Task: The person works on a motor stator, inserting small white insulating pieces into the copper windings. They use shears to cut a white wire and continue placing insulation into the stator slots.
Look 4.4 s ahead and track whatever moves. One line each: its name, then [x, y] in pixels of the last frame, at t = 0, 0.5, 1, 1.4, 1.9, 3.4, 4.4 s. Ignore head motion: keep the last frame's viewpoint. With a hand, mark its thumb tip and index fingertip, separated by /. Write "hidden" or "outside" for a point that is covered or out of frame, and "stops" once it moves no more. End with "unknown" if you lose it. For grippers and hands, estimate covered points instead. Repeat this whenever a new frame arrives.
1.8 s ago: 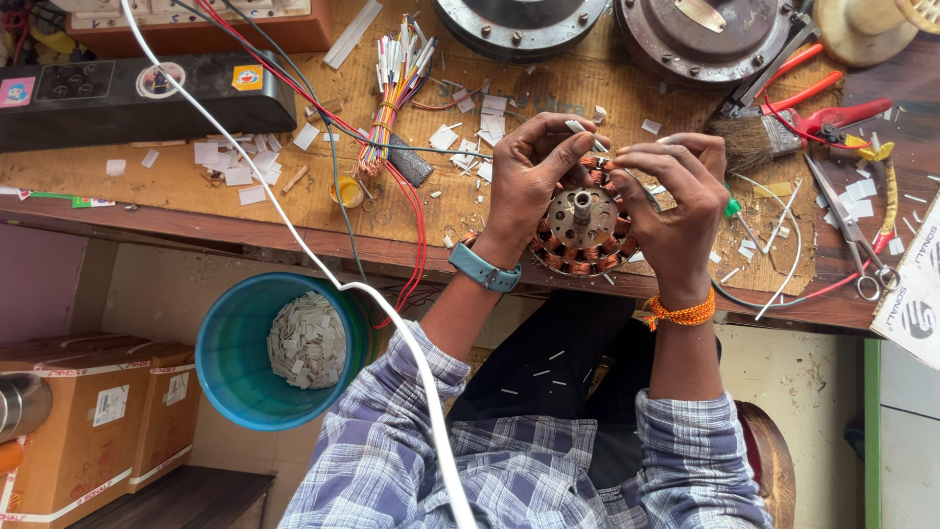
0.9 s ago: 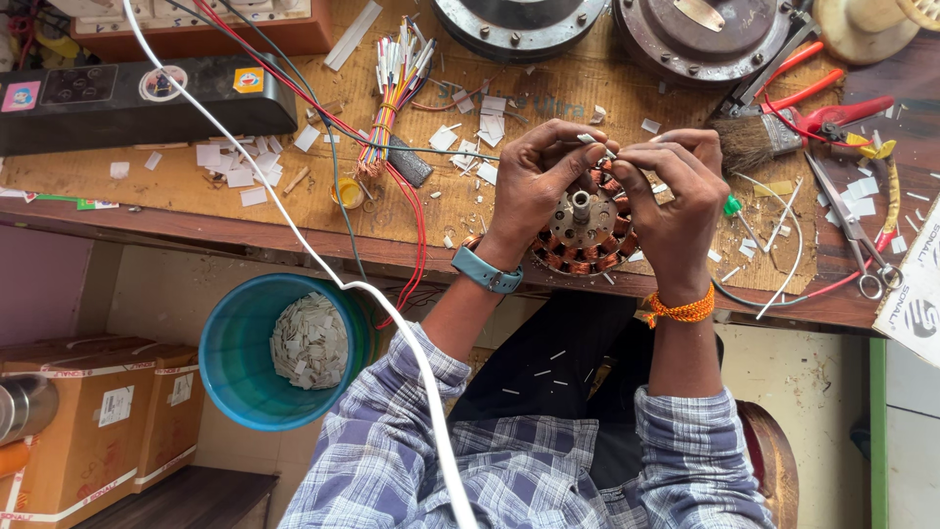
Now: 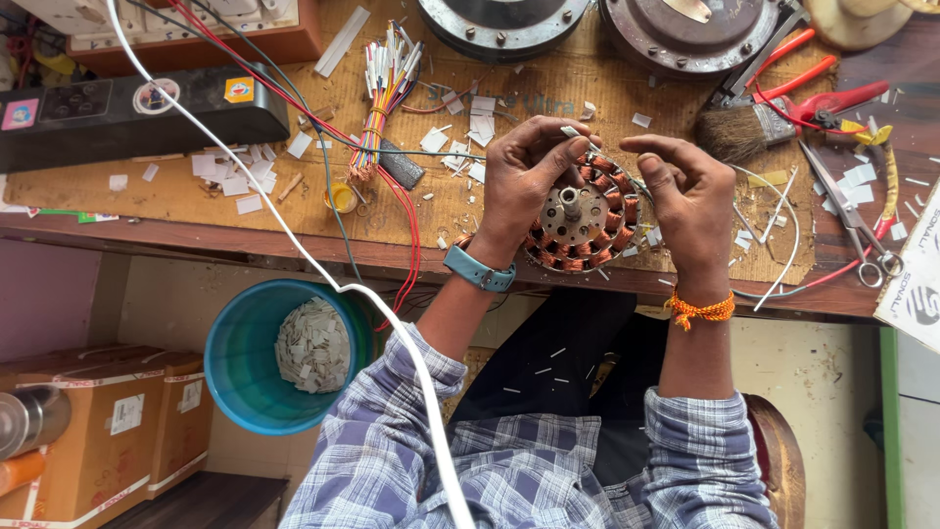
bunch of small white insulating sleeves: [571, 134] [574, 133] [579, 130] [580, 133] [582, 136] [591, 149] [596, 156]
left hand: [581, 145]/[583, 130] [584, 144]/[588, 131] [589, 140]/[593, 126] [590, 143]/[592, 129] [593, 144]/[593, 133] [601, 159]/[599, 148] [602, 172]/[606, 157]
right hand: [640, 153]/[632, 144] [628, 160]/[622, 156] [622, 164]/[621, 156] [622, 165]/[620, 158] [625, 165]/[622, 159] [625, 174]/[627, 162] [623, 177]/[621, 170]

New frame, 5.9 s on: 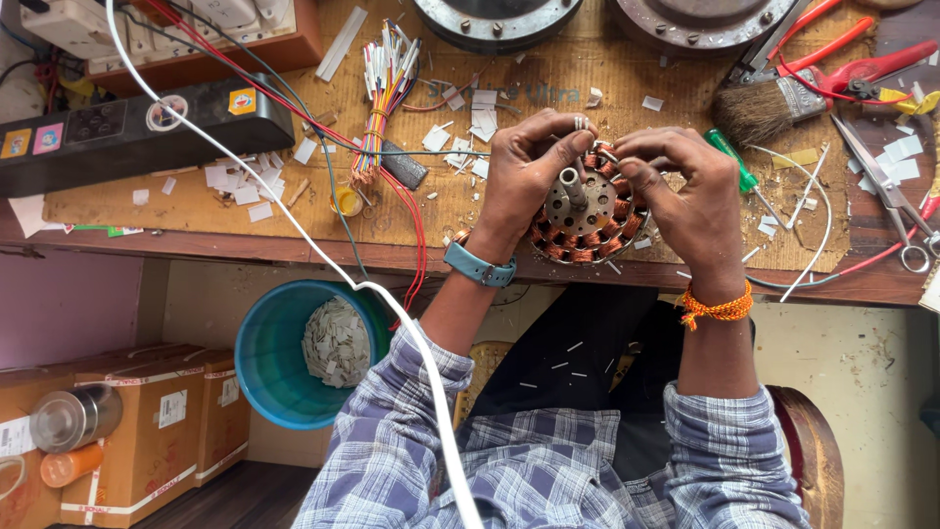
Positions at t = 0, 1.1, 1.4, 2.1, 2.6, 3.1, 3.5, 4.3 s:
copper-wound motor stator: [583, 204] [570, 209] [564, 208] [550, 211] [549, 211] [554, 208] [554, 213] [563, 207]
bunch of small white insulating sleeves: [580, 123] [565, 120] [569, 123] [560, 121] [554, 120] [558, 122] [566, 130] [551, 125]
left hand: [587, 138]/[591, 128] [574, 136]/[579, 129] [575, 141]/[580, 135] [567, 138]/[576, 130] [560, 138]/[570, 128] [564, 139]/[574, 129] [571, 148]/[578, 137] [559, 137]/[564, 120]
right hand: [620, 159]/[621, 146] [606, 149]/[602, 137] [613, 144]/[610, 119] [600, 161]/[598, 145] [600, 162]/[591, 151] [593, 160]/[590, 145] [600, 164]/[595, 152] [643, 166]/[642, 143]

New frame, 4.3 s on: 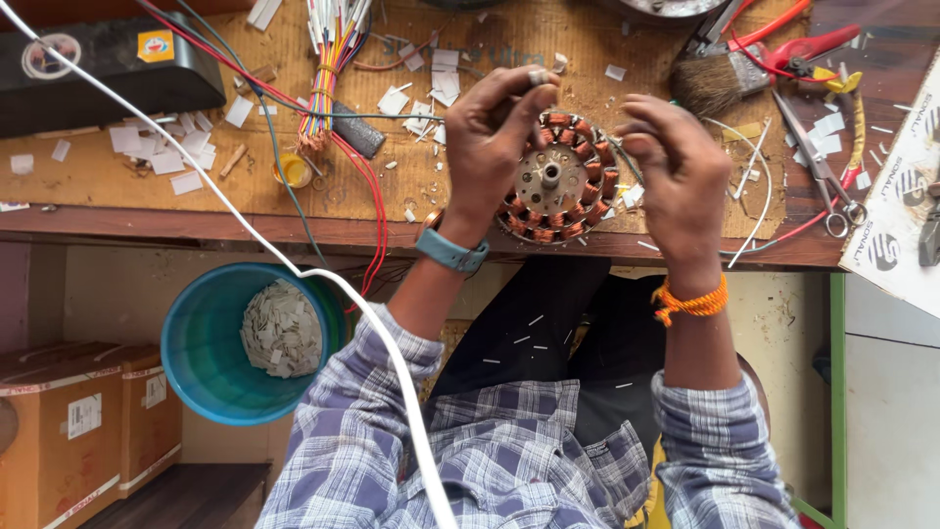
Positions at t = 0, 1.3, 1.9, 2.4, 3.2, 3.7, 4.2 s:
bunch of small white insulating sleeves: [540, 78] [469, 176] [498, 194] [512, 198] [513, 201] [518, 213] [525, 227]
left hand: [549, 92]/[554, 73] [475, 185]/[487, 180] [499, 204]/[511, 192] [511, 204]/[524, 196] [518, 208]/[528, 199] [521, 216]/[531, 213] [535, 231]/[540, 223]
right hand: [635, 128]/[634, 103] [565, 225]/[569, 222] [541, 228]/[545, 228] [549, 233]/[557, 234] [549, 232]/[556, 233] [556, 223]/[561, 224] [560, 223]/[574, 226]

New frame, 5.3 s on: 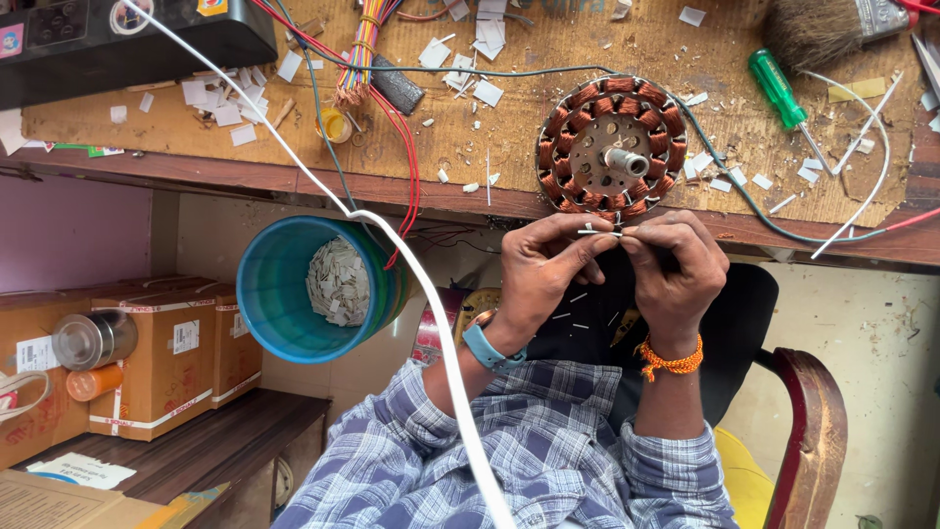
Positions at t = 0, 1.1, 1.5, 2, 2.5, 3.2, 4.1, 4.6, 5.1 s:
right hand: [621, 230]/[638, 232] [618, 237]/[629, 231] [606, 241]/[620, 224] [617, 238]/[629, 230] [619, 232]/[631, 225] [618, 231]/[627, 217] [619, 229]/[633, 225] [613, 232]/[626, 225] [619, 203]/[624, 202]

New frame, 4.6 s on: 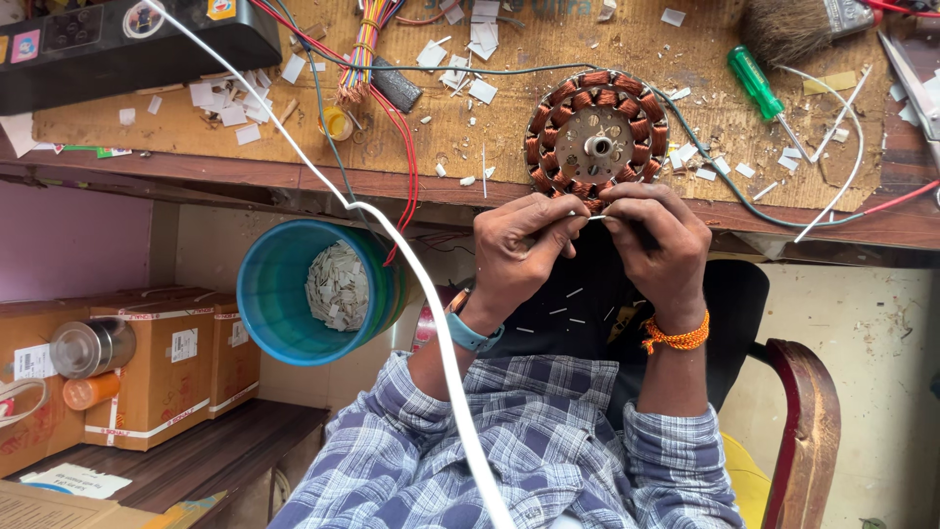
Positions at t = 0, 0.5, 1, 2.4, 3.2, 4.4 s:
bunch of small white insulating sleeves: [573, 213] hidden hidden [527, 124] [506, 115] [508, 113]
left hand: [577, 217]/[586, 206] [593, 212]/[599, 193] [582, 194]/[586, 170] [531, 134]/[550, 120] [510, 125]/[529, 110] [511, 122]/[533, 111]
right hand: [601, 214]/[613, 206] [606, 185]/[610, 183] [597, 177]/[615, 172] [632, 123]/[626, 104] [629, 148]/[629, 146] [613, 174]/[618, 163]

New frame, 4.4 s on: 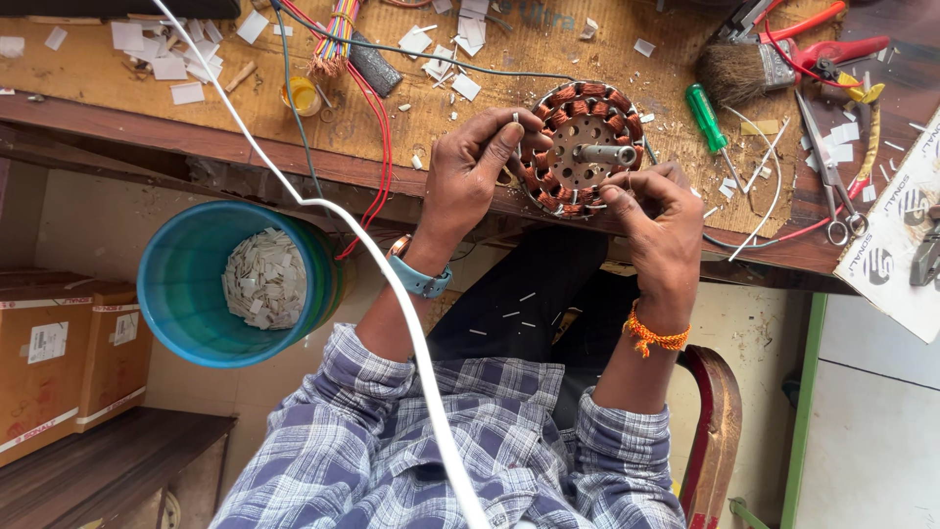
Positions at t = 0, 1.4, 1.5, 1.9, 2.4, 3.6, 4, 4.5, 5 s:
bunch of small white insulating sleeves: [515, 119] hidden hidden hidden [564, 185] [596, 246] [574, 201] [603, 178] [598, 181]
left hand: [519, 128]/[539, 121] [595, 206]/[596, 189] [591, 208]/[596, 190] [586, 198]/[585, 185] [568, 194]/[573, 184] [590, 260]/[602, 255] [579, 209]/[594, 201] [610, 187]/[623, 175] [607, 187]/[612, 175]
right hand: [602, 191]/[606, 182] [633, 172]/[616, 168] [632, 173]/[615, 168] [631, 173]/[617, 168] [594, 180]/[598, 159] [635, 190]/[627, 200] [645, 197]/[637, 203] [634, 204]/[633, 197] [632, 204]/[635, 202]

